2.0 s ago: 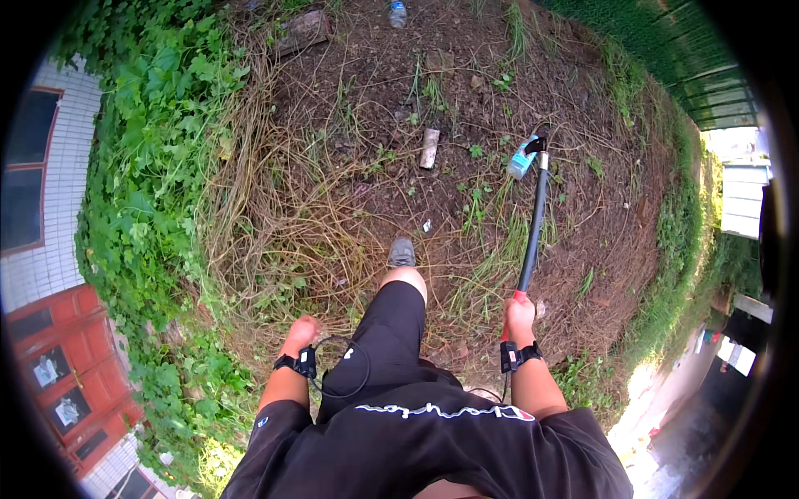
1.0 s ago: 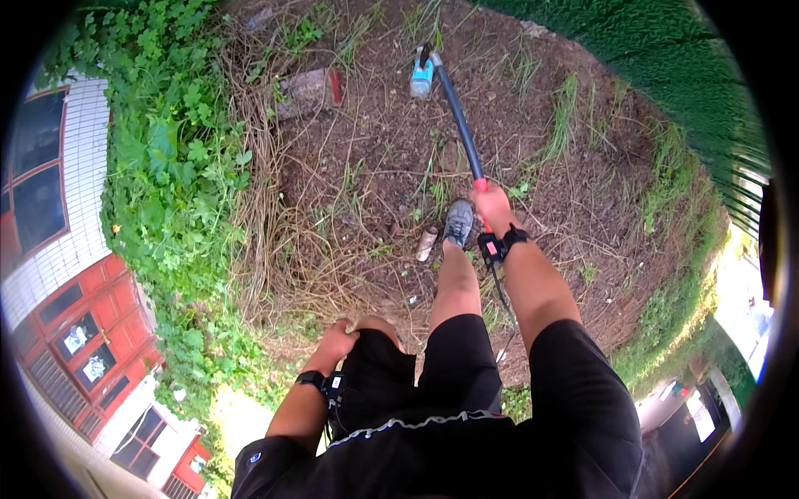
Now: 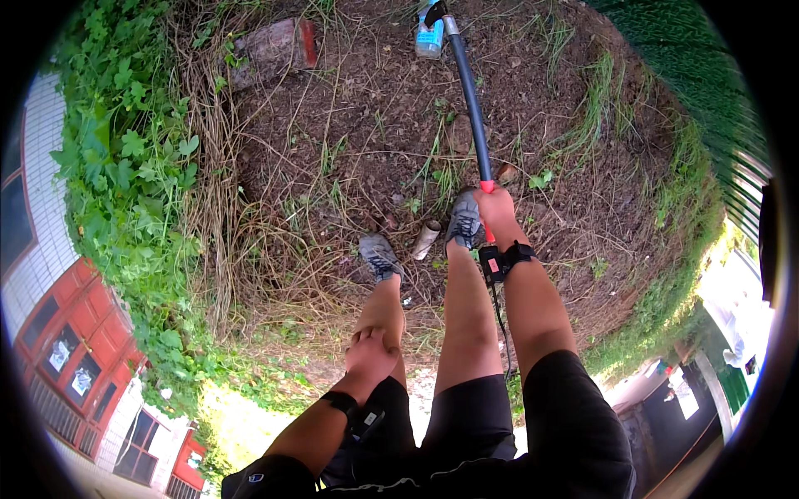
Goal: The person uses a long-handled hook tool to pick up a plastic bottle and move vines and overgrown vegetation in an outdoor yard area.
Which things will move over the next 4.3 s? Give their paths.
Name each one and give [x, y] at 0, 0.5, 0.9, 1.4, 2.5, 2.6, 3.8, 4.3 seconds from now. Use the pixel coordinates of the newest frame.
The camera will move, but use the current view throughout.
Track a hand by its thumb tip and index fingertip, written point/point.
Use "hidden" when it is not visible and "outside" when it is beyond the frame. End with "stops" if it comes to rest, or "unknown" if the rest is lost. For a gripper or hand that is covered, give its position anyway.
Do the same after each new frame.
sickle with black and red handle: [473, 110] [500, 88] [481, 104] [479, 118] [602, 218] [604, 225] [712, 255] [665, 399]
plastic bottle with light blue label: [429, 31] outside [431, 31] [443, 39] [508, 41] [513, 43] [733, 110] [717, 351]
clear bottle with dark blue label: [430, 28] [430, 28] [430, 26] [431, 25] [451, 34] [454, 39] [696, 67] [715, 319]
left hand: [392, 347]/[380, 331] [394, 346]/[381, 330] [397, 348]/[381, 330] [393, 350]/[379, 333] [342, 334]/[341, 330] [330, 334]/[330, 330] [235, 296]/[252, 298] unknown
right hand: [478, 195]/[481, 198] [484, 188]/[486, 191] [486, 191]/[488, 194] [486, 195]/[488, 204] [569, 362]/[574, 353] [571, 363]/[575, 355] [655, 374]/[655, 370] [619, 433]/[615, 435]

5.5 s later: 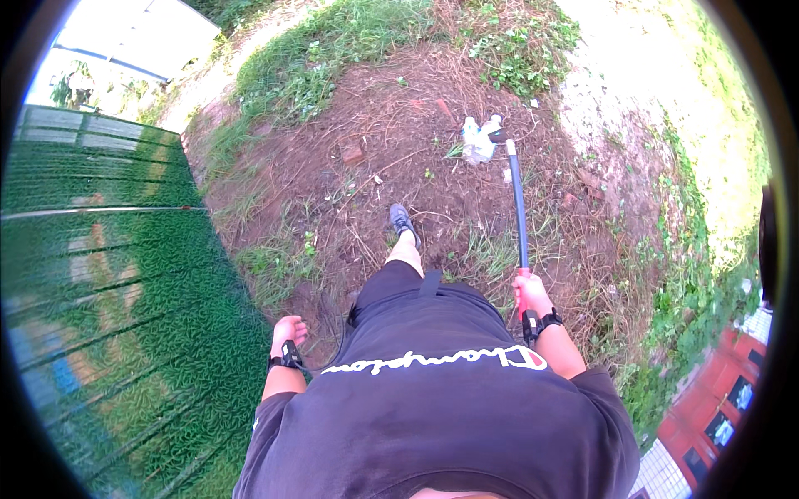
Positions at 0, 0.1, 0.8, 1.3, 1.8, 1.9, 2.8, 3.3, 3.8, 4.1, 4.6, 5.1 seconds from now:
sickle with black and red handle: [521, 212] [529, 203] [593, 180] [614, 172] [640, 140] [643, 134] [637, 21] outside outside outside outside outside
plastic bottle with light blue label: [486, 140] [500, 131] [604, 112] [623, 119] [645, 104] [647, 101] [627, 0] outside outside outside outside outside
clear bottle with dark blue label: [471, 140] [486, 129] [594, 102] [616, 111] [639, 98] [643, 95] outside outside outside outside hidden hidden
left hand: [296, 319]/[300, 318] [293, 282]/[297, 283] [347, 155]/[349, 158] [428, 101]/[428, 102] [461, 52]/[459, 54] [492, 47]/[489, 46] [582, 0]/[581, 2] outside outside outside outside outside
right hand: [514, 282]/[517, 283] [516, 274]/[518, 276] [547, 220]/[548, 224] [585, 202]/[584, 204] [624, 158]/[625, 159] [630, 150]/[631, 150] [640, 34]/[640, 34] outside outside outside outside outside

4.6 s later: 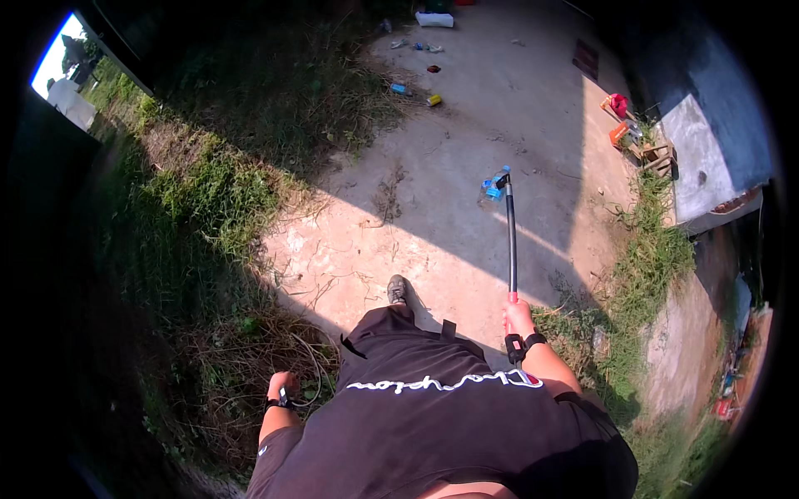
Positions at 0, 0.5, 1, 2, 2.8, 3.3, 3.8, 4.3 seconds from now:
sickle with black and red handle: [512, 243] outside [419, 15] [416, 20] [407, 4] [412, 1] [410, 2] [410, 10]
plastic bottle with light blue label: [496, 185] [438, 62] [400, 4] [396, 8] outside outside outside outside
left hand: [293, 373]/[295, 375] [311, 133]/[312, 136] [315, 152]/[318, 157] [336, 98]/[339, 101] outside outside outside outside
right hand: [504, 305]/[507, 306] [504, 12]/[510, 13] [429, 34]/[431, 35] [428, 34]/[429, 34] [443, 17]/[446, 15] [447, 14]/[451, 12] [445, 10]/[446, 10] [447, 18]/[448, 19]

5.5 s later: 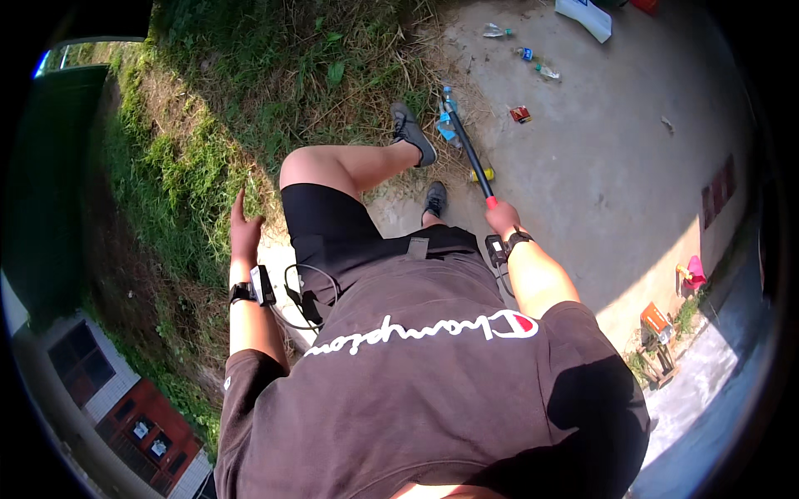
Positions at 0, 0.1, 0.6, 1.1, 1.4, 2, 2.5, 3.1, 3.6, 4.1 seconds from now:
sickle with black and red handle: [469, 152] [467, 154] [477, 150] [435, 65] [419, 96] [307, 150] [327, 168] [323, 154] [345, 136] [292, 195]
plastic bottle with light blue label: [447, 115] [444, 117] [463, 100] outside [409, 37] [338, 79] [358, 117] [363, 86] [405, 205] [405, 205]
left hand: [266, 217]/[249, 187] [260, 225]/[242, 198] [286, 218]/[272, 192] [292, 227]/[280, 208] [361, 180]/[365, 179] [305, 204]/[299, 199] [329, 214]/[323, 216] [320, 202]/[313, 203] [337, 192]/[331, 195] [307, 241]/[304, 251]
right hand: [492, 215]/[493, 212] [489, 215]/[491, 212] [496, 209]/[498, 208] [475, 149]/[477, 143] [429, 170]/[441, 167] [498, 193]/[498, 196] [535, 243]/[533, 246] [517, 198]/[514, 195] [535, 288]/[532, 290] [515, 208]/[514, 208]

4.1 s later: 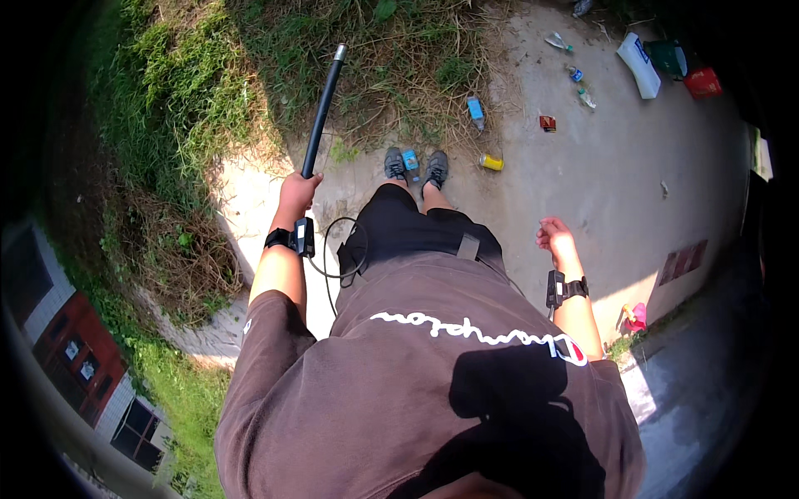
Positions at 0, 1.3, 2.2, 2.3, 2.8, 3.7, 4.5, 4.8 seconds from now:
sickle with black and red handle: [321, 117] [252, 346] [250, 327] [257, 325] [244, 326] [293, 328] [325, 236] [344, 252]
clear bottle with dark blue label: hidden [260, 288] [260, 288] [260, 288] [260, 288] [303, 301] [321, 197] [335, 172]
left hand: [321, 176]/[314, 185] [264, 472]/[257, 461] [247, 457]/[248, 456] [253, 460]/[253, 459] [306, 429]/[307, 421] [346, 399]/[347, 395] [376, 383]/[377, 379] [357, 379]/[357, 376]
right hand: [545, 224]/[541, 222] [265, 341]/[267, 338] [259, 323]/[261, 322] [266, 322]/[269, 319] [252, 321]/[256, 320] [294, 318]/[293, 311] [342, 236]/[346, 231] [508, 215]/[515, 209]

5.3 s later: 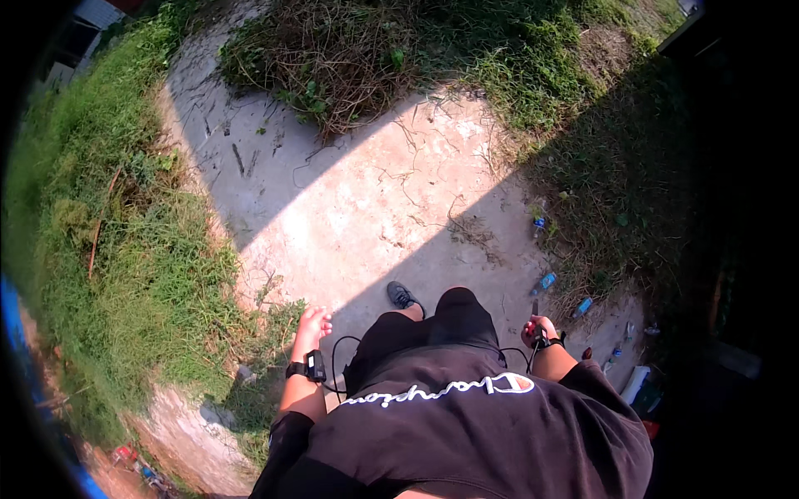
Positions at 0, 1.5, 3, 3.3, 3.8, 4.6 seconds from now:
sickle with black and red handle: [537, 319] [246, 53] outside outside outside outside
right hand: [533, 314]/[532, 318] [246, 60]/[247, 59] outside outside outside outside

